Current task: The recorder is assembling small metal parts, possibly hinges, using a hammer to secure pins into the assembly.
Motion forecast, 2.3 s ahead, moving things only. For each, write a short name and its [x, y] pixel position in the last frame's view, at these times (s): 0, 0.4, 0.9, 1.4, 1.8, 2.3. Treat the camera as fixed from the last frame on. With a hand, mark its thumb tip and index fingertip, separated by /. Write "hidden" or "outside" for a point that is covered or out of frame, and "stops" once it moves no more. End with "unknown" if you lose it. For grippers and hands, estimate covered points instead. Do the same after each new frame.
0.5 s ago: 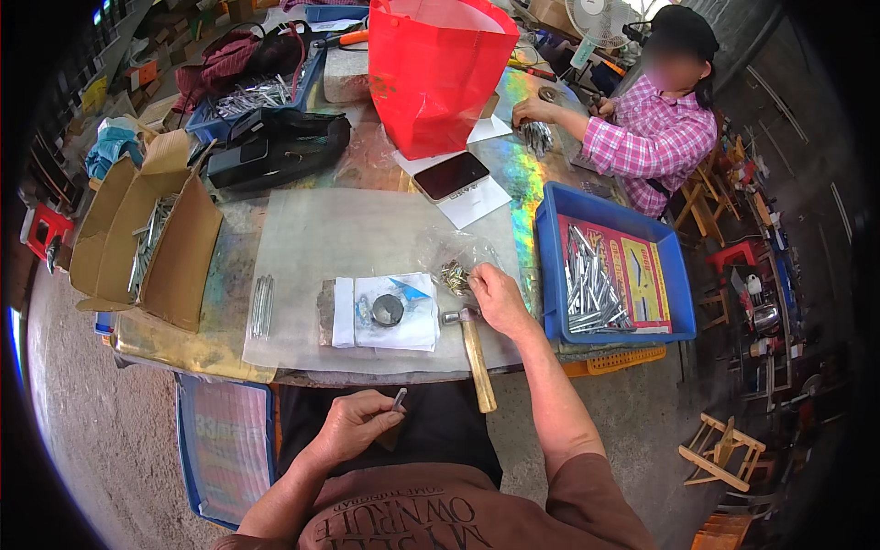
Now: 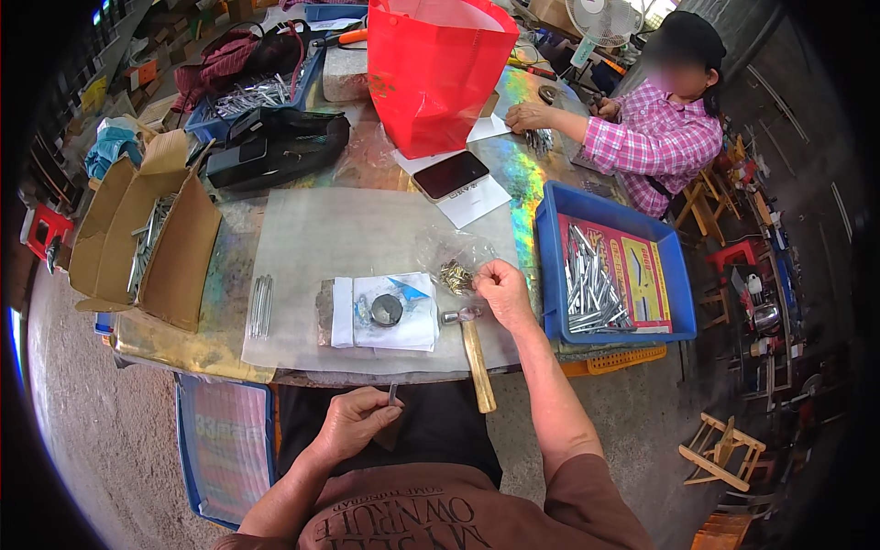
slim silver metal rod: [392, 397] [391, 398] [392, 399] [393, 384] [402, 373] [393, 383]
tiny metal pin: hidden hidden [477, 280] [457, 320] [414, 372] hidden
left hand: [397, 412]/[398, 406] [396, 409]/[396, 410] [396, 412]/[397, 407] [404, 395]/[405, 394] [411, 380]/[410, 387] [401, 392]/[400, 402]
right hand: [478, 279]/[479, 277] [479, 275]/[471, 270] [481, 273]/[475, 272] [461, 315]/[455, 322] [419, 370]/[417, 368] [412, 389]/[413, 383]

